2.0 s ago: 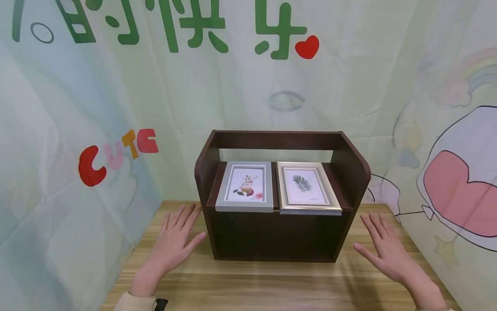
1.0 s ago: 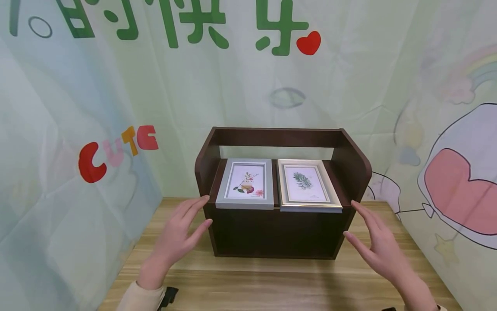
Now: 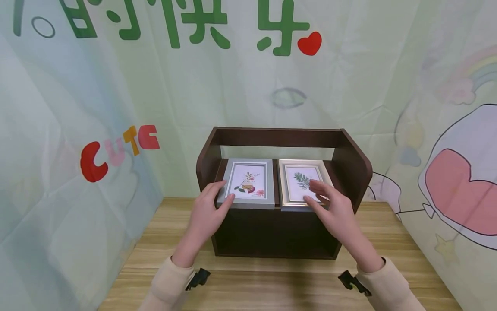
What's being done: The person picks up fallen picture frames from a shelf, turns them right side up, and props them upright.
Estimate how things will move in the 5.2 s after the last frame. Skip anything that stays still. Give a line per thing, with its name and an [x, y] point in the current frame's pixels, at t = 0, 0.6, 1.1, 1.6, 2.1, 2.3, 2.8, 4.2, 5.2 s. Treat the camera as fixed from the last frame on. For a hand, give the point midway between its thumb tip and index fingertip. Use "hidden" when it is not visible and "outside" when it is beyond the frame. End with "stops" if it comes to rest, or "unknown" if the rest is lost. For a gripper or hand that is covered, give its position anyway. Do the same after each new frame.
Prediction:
gray picture frame with floral print: [248, 182] [248, 182] [248, 182] [248, 182] [249, 182] [248, 181] [248, 177] [251, 162] [251, 160]
left hand: [222, 188] [224, 178] [223, 174] [223, 174] [220, 175] [217, 175] [217, 174] [216, 163] [218, 165]
right hand: [296, 190] [269, 179] [261, 177] [259, 175] [260, 176] [260, 176] [262, 175] [266, 167] [265, 165]

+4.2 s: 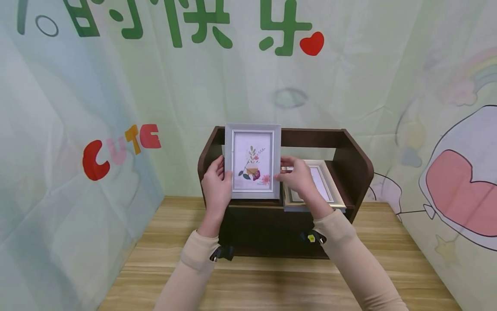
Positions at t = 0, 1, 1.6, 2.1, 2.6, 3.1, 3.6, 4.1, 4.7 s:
left hand: [218, 162] [219, 164] [220, 167] [223, 170] [226, 175] [230, 180] [237, 183] [243, 185] [248, 185]
right hand: [267, 167] [267, 165] [268, 165] [271, 160] [278, 153] [279, 146] [278, 139] [270, 134] [259, 131]

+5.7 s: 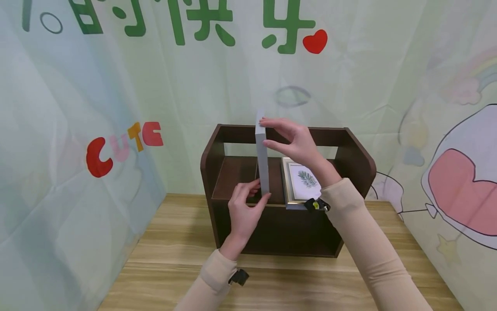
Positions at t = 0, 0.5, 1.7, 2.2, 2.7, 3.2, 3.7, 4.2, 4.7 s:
left hand: [257, 187] [257, 187] [247, 183] [234, 180] [225, 180] [224, 180] [228, 179] [240, 172] [246, 169]
right hand: [255, 136] [255, 136] [256, 135] [248, 136] [238, 138] [235, 138] [237, 136] [248, 129] [248, 140]

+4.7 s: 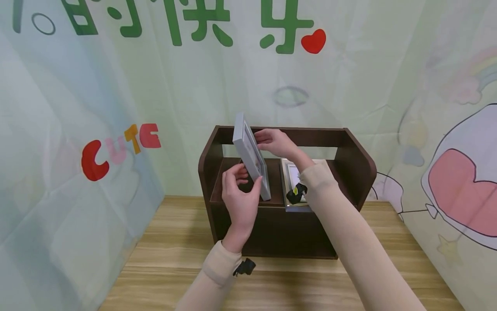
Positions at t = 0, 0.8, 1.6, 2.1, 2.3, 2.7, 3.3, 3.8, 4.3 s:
left hand: [244, 171] [234, 167] [220, 160] [220, 163] [219, 162] [218, 163] [216, 167] [215, 167] [256, 171]
right hand: [246, 141] [250, 143] [260, 147] [267, 151] [267, 153] [266, 158] [262, 164] [260, 165] [294, 165]

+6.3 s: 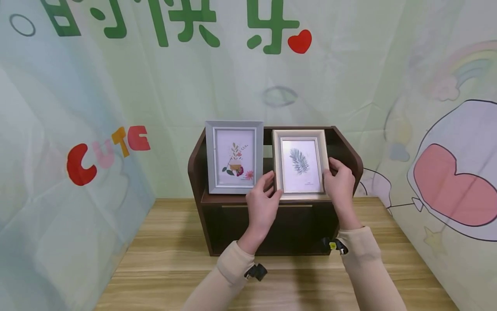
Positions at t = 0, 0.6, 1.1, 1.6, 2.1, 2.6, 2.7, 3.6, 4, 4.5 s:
gold picture frame with leaf print: [301, 165] [302, 161] [303, 159] [305, 159] [306, 159] [306, 157] [305, 157] [302, 155] stops
left hand: [269, 180] [267, 173] [267, 169] [268, 170] [269, 172] [272, 175] [273, 176] [278, 179] [280, 180] [285, 181]
right hand: [318, 162] [318, 158] [318, 158] [319, 159] [320, 158] [327, 148] [328, 145] [317, 130] [310, 129] [298, 137]

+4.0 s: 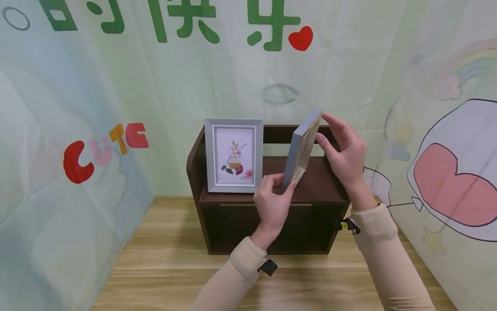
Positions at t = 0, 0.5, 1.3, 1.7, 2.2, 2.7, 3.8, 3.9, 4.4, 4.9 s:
left hand: [280, 179] [285, 180] [295, 183] [287, 180] [284, 184] [282, 185] [262, 180] [264, 180] [263, 181] [271, 177]
right hand: [311, 128] [298, 135] [301, 135] [303, 135] [300, 134] [298, 134] [278, 137] [279, 137] [279, 137] [287, 130]

